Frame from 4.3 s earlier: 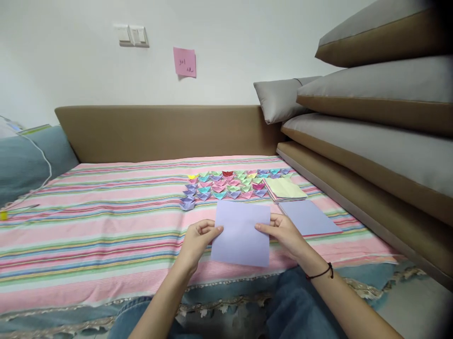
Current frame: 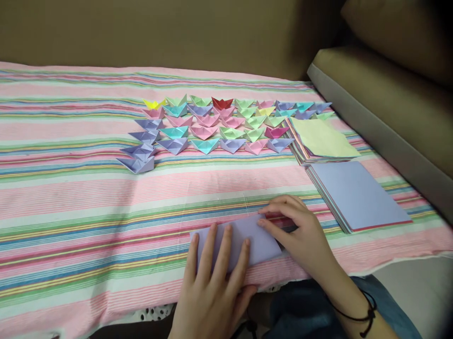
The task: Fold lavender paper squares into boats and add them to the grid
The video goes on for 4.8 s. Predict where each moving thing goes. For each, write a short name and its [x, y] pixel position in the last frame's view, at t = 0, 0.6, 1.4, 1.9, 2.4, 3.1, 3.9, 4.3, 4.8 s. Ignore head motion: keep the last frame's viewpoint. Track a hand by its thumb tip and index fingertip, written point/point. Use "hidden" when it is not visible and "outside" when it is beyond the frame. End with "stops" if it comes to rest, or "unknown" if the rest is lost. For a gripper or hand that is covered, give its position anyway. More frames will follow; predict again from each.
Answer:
right hand: [261, 218]/[259, 215] [258, 219]/[261, 214] [261, 218]/[264, 215] [257, 222]/[261, 214] [257, 221]/[261, 216] [262, 280]/[249, 260] [273, 285]/[265, 263] [287, 257]/[269, 237] [248, 283]/[234, 237]

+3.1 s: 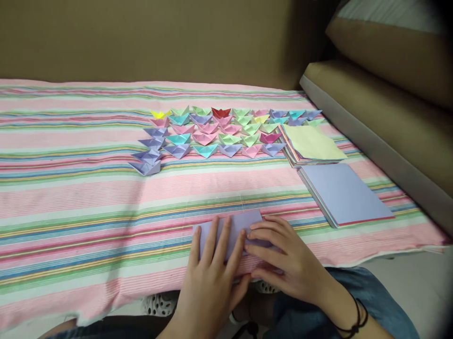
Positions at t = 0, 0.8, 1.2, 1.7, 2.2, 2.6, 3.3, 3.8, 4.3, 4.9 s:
lavender paper square: [233, 234] [235, 235] [238, 238] [229, 241] [222, 244] [217, 253] [232, 330] [215, 299] [210, 329] [234, 278]
left hand: [252, 273]/[246, 231] [249, 277]/[242, 230] [237, 295]/[263, 250] [235, 298]/[253, 247] [196, 315]/[215, 270] [208, 316]/[206, 277] [211, 294]/[216, 288] [190, 285]/[192, 279] [223, 283]/[225, 290] [191, 264]/[190, 272]
right hand: [255, 268]/[244, 250] [266, 273]/[258, 253] [276, 245]/[260, 227] [243, 271]/[231, 230] [242, 277]/[231, 232] [239, 272]/[227, 236] [220, 284]/[216, 280] [256, 249]/[257, 253] [239, 275]/[236, 288] [271, 231]/[274, 241]

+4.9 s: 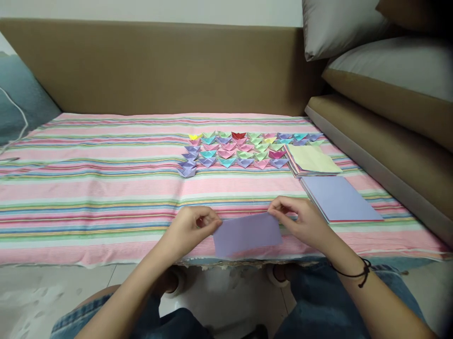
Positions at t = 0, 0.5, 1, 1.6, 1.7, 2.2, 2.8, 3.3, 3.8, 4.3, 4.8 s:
lavender paper square: [246, 234] [242, 225] [237, 218] [239, 219] [239, 219] [239, 217] [243, 212] [242, 213] [238, 197] [231, 205] [237, 204]
left hand: [221, 222]/[219, 229] [216, 212]/[207, 224] [223, 224]/[208, 243] [228, 223]/[235, 214] [228, 223]/[236, 213] [233, 215]/[233, 209] [225, 214]/[235, 211] [224, 216]/[228, 211] [227, 215]/[226, 211] [222, 207]/[213, 203] [231, 222]/[216, 191]
right hand: [271, 209]/[273, 217] [277, 199]/[277, 205] [265, 211]/[265, 215] [254, 208]/[258, 202] [250, 211]/[255, 202] [246, 209]/[246, 201] [251, 205]/[254, 208] [256, 209]/[249, 209] [251, 211]/[250, 211] [244, 212]/[245, 213] [247, 218]/[247, 218]

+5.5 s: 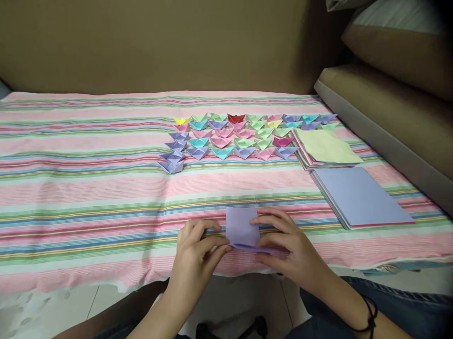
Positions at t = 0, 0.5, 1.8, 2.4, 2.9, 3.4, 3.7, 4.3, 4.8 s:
left hand: [227, 243]/[230, 245] [226, 234]/[225, 241] [247, 247]/[238, 220] [251, 249]/[243, 220] [251, 248]/[242, 220] [251, 249]/[241, 221] [250, 248]/[240, 220] [243, 252]/[232, 223] [245, 253]/[233, 220]
right hand: [256, 252]/[256, 252] [252, 217]/[255, 203] [252, 214]/[256, 196] [250, 214]/[253, 209] [248, 213]/[256, 207] [251, 219]/[239, 220] [249, 221]/[232, 212] [246, 221]/[229, 211] [243, 221]/[226, 211]

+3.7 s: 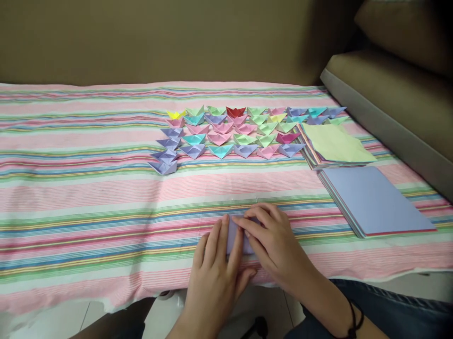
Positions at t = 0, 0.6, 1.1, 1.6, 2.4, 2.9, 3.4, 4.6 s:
left hand: [252, 261]/[240, 228] [244, 265]/[232, 232] [247, 267]/[233, 229] [238, 281]/[233, 254] [233, 249]/[238, 247] [231, 250]/[235, 239] [230, 250]/[232, 231] [228, 247]/[233, 231]
right hand: [250, 230]/[232, 219] [247, 230]/[228, 218] [244, 230]/[225, 218] [245, 228]/[225, 218] [234, 243]/[228, 222] [237, 247]/[228, 222] [237, 248]/[229, 214] [246, 248]/[247, 205]

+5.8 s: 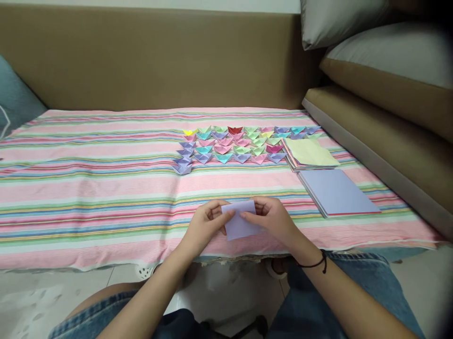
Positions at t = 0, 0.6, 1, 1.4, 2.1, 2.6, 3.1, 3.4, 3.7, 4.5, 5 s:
lavender paper square: [240, 220] [238, 229] [238, 234] [236, 231] [230, 234] [242, 228] [243, 230] [244, 225] [246, 217] [227, 212] [231, 211]
left hand: [237, 211]/[235, 213] [233, 211]/[232, 215] [233, 215]/[232, 218] [231, 213]/[230, 218] [228, 217]/[227, 218] [227, 214]/[225, 219] [225, 216]/[221, 226] [221, 209]/[222, 217] [226, 216]/[228, 197] [222, 206]/[214, 198] [220, 204]/[203, 199]
right hand: [241, 213]/[243, 212] [234, 213]/[235, 216] [234, 213]/[234, 217] [239, 212]/[238, 216] [235, 215]/[237, 221] [247, 206]/[248, 210] [247, 208]/[249, 215] [250, 202]/[252, 209] [251, 198]/[254, 207] [243, 201]/[237, 204] [244, 203]/[256, 198]

